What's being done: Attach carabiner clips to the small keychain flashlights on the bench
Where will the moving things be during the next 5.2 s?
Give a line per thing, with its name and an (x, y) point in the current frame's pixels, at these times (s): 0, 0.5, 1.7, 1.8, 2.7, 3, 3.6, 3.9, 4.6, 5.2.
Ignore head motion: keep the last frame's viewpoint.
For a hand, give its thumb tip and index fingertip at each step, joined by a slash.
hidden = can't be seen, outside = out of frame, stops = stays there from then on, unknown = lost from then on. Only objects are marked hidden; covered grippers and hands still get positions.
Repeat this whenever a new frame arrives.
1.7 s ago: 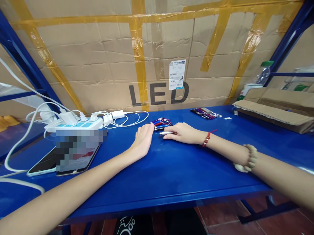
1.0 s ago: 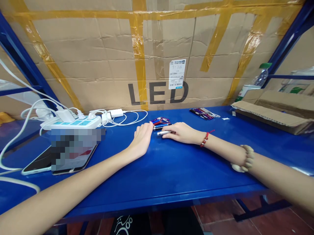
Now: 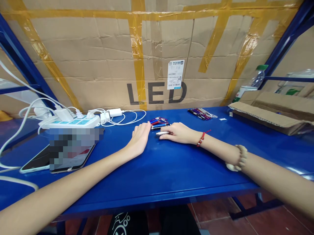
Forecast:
silver keychain flashlight: (162, 133) (161, 133) (161, 133) (161, 133) (159, 132) (160, 132) (157, 132) (155, 132) (162, 126) (162, 126)
right hand: (159, 138)/(158, 136) (159, 137)/(159, 136) (158, 137)/(159, 136) (159, 137)/(158, 135) (158, 135)/(161, 137) (158, 135)/(160, 136) (160, 132)/(161, 137) (160, 132)/(156, 132) (174, 115)/(177, 110) (182, 116)/(186, 111)

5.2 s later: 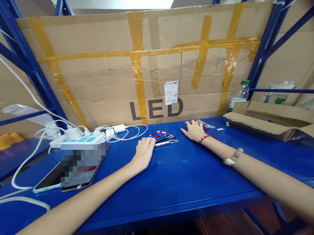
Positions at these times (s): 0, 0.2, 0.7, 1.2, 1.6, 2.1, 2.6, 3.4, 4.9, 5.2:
black keychain flashlight: hidden hidden hidden hidden hidden (171, 132) (165, 129) (166, 137) (165, 140) (165, 140)
left hand: (153, 139)/(157, 145) (156, 139)/(162, 147) (157, 141)/(163, 146) (157, 141)/(161, 144) (156, 140)/(161, 144) (156, 141)/(162, 144) (151, 138)/(158, 140) (152, 139)/(158, 140) (149, 135)/(155, 136) (149, 135)/(155, 135)
right hand: (181, 128)/(185, 123) (182, 128)/(185, 124) (181, 130)/(182, 127) (176, 133)/(175, 131) (175, 134)/(172, 133) (173, 134)/(170, 130) (168, 131)/(162, 128) (162, 139)/(159, 136) (161, 145)/(158, 140) (161, 146)/(161, 142)

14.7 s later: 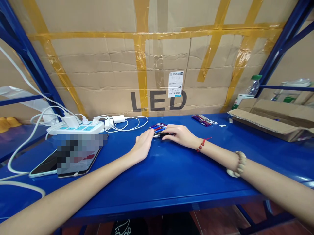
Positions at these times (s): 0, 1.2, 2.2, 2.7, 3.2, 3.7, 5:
right hand: (162, 138)/(158, 134) (162, 137)/(158, 134) (162, 138)/(159, 136) (162, 139)/(159, 134) (162, 138)/(158, 135) (163, 137)/(160, 133) (185, 123)/(194, 119)

